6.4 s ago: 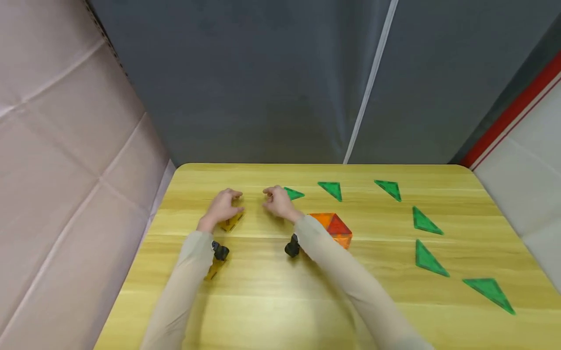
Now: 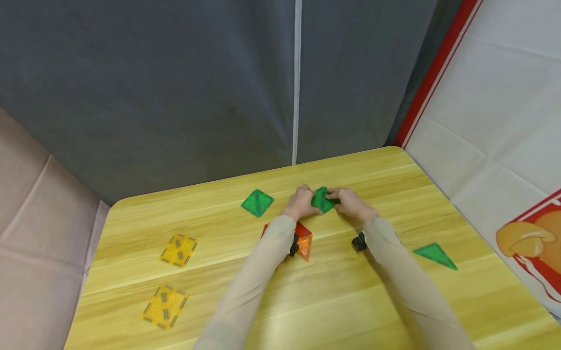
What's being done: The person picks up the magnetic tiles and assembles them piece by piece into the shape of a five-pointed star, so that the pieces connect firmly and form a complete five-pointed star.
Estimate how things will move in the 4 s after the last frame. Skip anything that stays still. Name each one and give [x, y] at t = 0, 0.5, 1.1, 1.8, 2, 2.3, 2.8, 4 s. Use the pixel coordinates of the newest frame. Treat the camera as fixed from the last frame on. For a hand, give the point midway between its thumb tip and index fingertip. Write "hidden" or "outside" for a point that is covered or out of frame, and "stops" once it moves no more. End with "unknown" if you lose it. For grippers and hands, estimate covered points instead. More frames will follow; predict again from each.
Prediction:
green triangular magnetic tile: [436, 255] [436, 255] [428, 255] [415, 244] [405, 241] [387, 237] stops
left hand: [320, 205] [318, 206] [371, 234] [382, 246] [376, 245] [372, 245] [371, 243] [318, 234]
right hand: [332, 202] [335, 202] [412, 235] [419, 249] [406, 244] [393, 239] [393, 239] [325, 235]

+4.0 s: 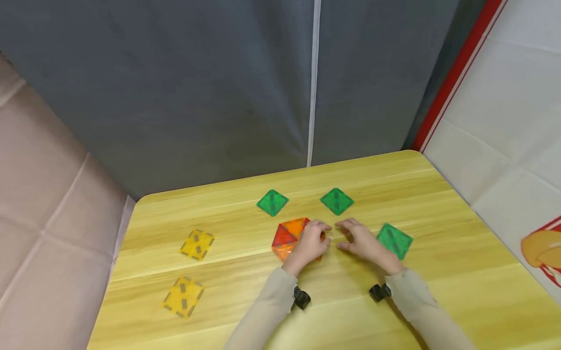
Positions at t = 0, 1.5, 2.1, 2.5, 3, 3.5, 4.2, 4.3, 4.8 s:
left hand: [331, 235] [291, 242] [293, 239] [289, 236] [287, 231] [295, 228] [294, 230] stops
right hand: [338, 235] [308, 238] [309, 236] [309, 233] [305, 226] [302, 225] [301, 225] [301, 226] [299, 234]

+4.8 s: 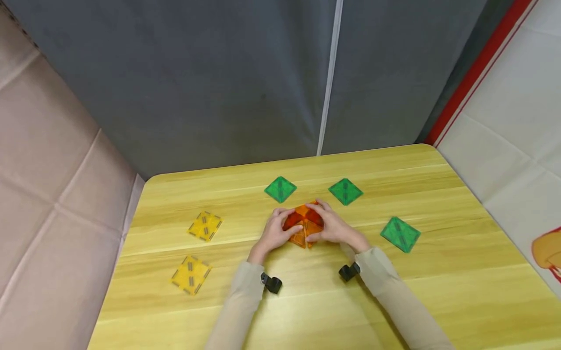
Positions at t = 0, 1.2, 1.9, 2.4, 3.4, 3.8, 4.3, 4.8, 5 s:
left hand: [298, 219] [300, 218] [265, 231] [226, 248] [184, 277] [186, 278] stops
right hand: [306, 223] [308, 219] [308, 220] [268, 236] [202, 279] stops

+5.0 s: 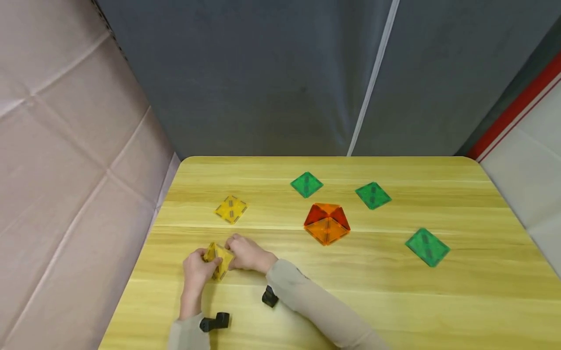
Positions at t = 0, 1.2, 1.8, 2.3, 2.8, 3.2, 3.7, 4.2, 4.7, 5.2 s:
yellow magnetic tile pair: [219, 260] [215, 253] [256, 224] [304, 230] [318, 231] stops
left hand: [211, 259] [206, 256] [249, 234] [292, 236] [305, 237] [307, 230] [309, 231] [310, 233] [309, 231] [290, 228]
right hand: [225, 260] [219, 247] [265, 235] [312, 243] [327, 247] [329, 244] [325, 245] [324, 245] [327, 244] [324, 237]

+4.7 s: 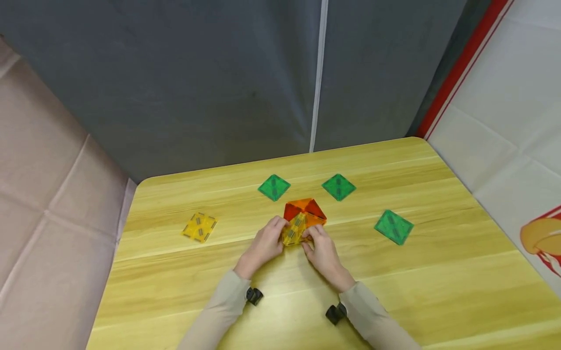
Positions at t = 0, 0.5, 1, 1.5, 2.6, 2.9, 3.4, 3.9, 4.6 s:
yellow magnetic tile pair: [199, 227] [199, 227] [199, 227] [199, 227] [198, 228] [198, 233] [197, 234] stops
left hand: [284, 234] [264, 235] [218, 239] [179, 232] [192, 234] [190, 235] [191, 237] [190, 239] [185, 240]
right hand: [303, 243] [299, 237] [264, 227] [224, 225] [205, 236] [205, 238] [202, 244] [208, 244] [209, 234]

